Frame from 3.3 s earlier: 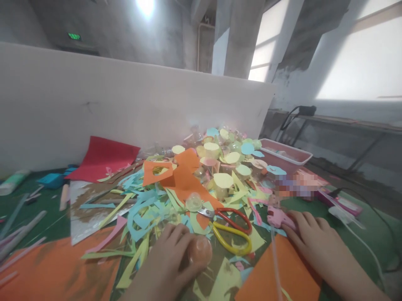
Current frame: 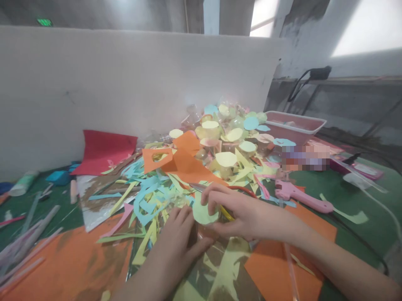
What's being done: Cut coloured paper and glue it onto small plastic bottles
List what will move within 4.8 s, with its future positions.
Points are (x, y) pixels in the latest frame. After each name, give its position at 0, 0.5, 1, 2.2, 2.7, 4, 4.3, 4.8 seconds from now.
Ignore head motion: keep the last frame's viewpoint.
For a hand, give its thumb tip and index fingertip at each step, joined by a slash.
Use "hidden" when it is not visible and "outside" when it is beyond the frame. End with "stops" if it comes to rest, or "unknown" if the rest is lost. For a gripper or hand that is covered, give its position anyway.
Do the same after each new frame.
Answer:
small clear bottle with orange paper disc: (209, 232) (201, 233) (194, 217) (195, 216) (193, 214) (186, 237) stops
small clear bottle with green paper disc: (205, 211) (208, 214) (216, 202) (218, 207) (217, 203) (214, 227) stops
left hand: (209, 235)/(204, 230) (202, 236)/(203, 222) (195, 227)/(195, 208) (193, 222)/(196, 200) (194, 220)/(195, 197) (181, 234)/(186, 220) (184, 234)/(188, 219) (185, 236)/(189, 221)
right hand: (212, 230)/(213, 221) (207, 221)/(195, 191) (217, 204)/(206, 185) (221, 201)/(214, 198) (218, 198)/(212, 194) (199, 248)/(202, 210) (207, 230)/(203, 212) (212, 232)/(205, 215)

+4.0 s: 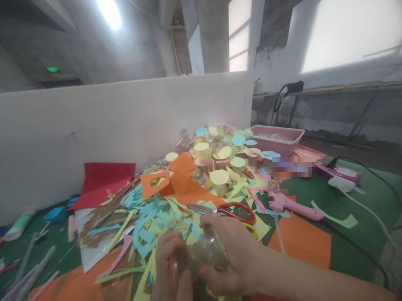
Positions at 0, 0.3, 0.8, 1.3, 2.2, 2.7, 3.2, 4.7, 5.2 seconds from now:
small clear bottle with orange paper disc: (186, 263) (186, 262) (187, 263) (187, 263) (186, 260) (187, 253) (183, 235) hidden hidden
small clear bottle with green paper disc: (212, 249) (211, 246) (212, 248) (212, 248) (208, 244) (207, 239) (198, 222) hidden hidden
left hand: (181, 260)/(185, 245) (183, 260)/(187, 244) (184, 262)/(187, 245) (185, 266)/(187, 247) (180, 261)/(186, 244) (174, 237)/(180, 237) (170, 219)/(174, 226) unknown
right hand: (199, 274)/(200, 233) (206, 253)/(201, 235) (210, 255)/(203, 238) (206, 256)/(201, 237) (204, 248)/(198, 235) (204, 251)/(197, 212) (200, 227)/(193, 209) unknown

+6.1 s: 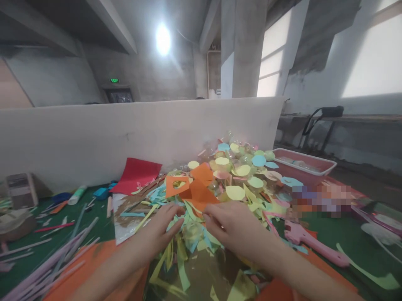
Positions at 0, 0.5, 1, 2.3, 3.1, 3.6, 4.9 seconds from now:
small clear plastic bottle: (192, 226) (190, 232) (188, 238) (194, 239) (196, 243) (196, 245) (211, 219)
left hand: (183, 219)/(185, 219) (183, 235)/(183, 239) (182, 238)/(183, 241) (189, 245)/(186, 252) (190, 242)/(186, 247) (190, 243)/(189, 250) (194, 189)/(197, 192)
right hand: (207, 215)/(211, 228) (198, 239)/(195, 232) (201, 237)/(193, 236) (200, 237)/(204, 240) (202, 235)/(208, 240) (200, 235)/(207, 239) (216, 213)/(221, 224)

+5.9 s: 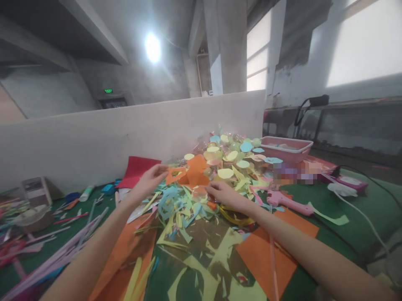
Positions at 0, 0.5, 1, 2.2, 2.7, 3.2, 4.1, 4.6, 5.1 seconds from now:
small clear plastic bottle: (200, 193) (198, 202) (207, 177) (218, 172) (204, 189) (206, 188) hidden hidden hidden
orange paper sheet with pointed end: (197, 176) (197, 176) (197, 176) (201, 178) (193, 167) (176, 169) (192, 184) (180, 176) (182, 176)
left hand: (171, 172)/(171, 170) (141, 245)/(136, 243) unknown
right hand: (204, 186)/(211, 197) (201, 196)/(212, 206) (211, 176)/(215, 184) (220, 167)/(227, 175) (205, 193)/(213, 198) (201, 192)/(208, 197) (210, 184)/(205, 186) (203, 191)/(200, 194) (199, 188)/(203, 197)

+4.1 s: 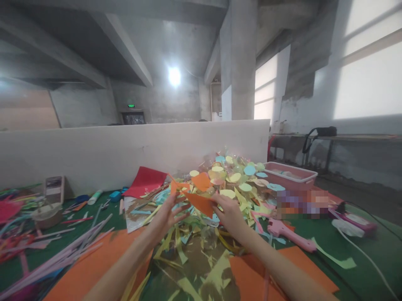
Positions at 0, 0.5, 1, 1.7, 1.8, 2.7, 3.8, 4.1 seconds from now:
orange paper sheet with pointed end: (196, 200) (186, 191) (189, 191) (189, 191) (189, 192) (188, 185) (179, 187) (174, 185)
scissors with red and yellow handles: (224, 237) (224, 237) (224, 237) (224, 237) (224, 237) hidden (224, 231) (221, 218)
left hand: (176, 192)/(181, 193) (193, 206)/(193, 202) (189, 202)/(191, 204) (179, 196)/(184, 201) (179, 196)/(184, 201) (193, 203)/(190, 210) (176, 200)/(171, 199) (170, 196)/(167, 200)
right hand: (212, 202)/(208, 204) (205, 209)/(203, 212) (202, 205)/(205, 215) (202, 203)/(207, 215) (201, 204)/(206, 216) (199, 208)/(207, 219) (232, 236)/(233, 235) (225, 224)/(228, 217)

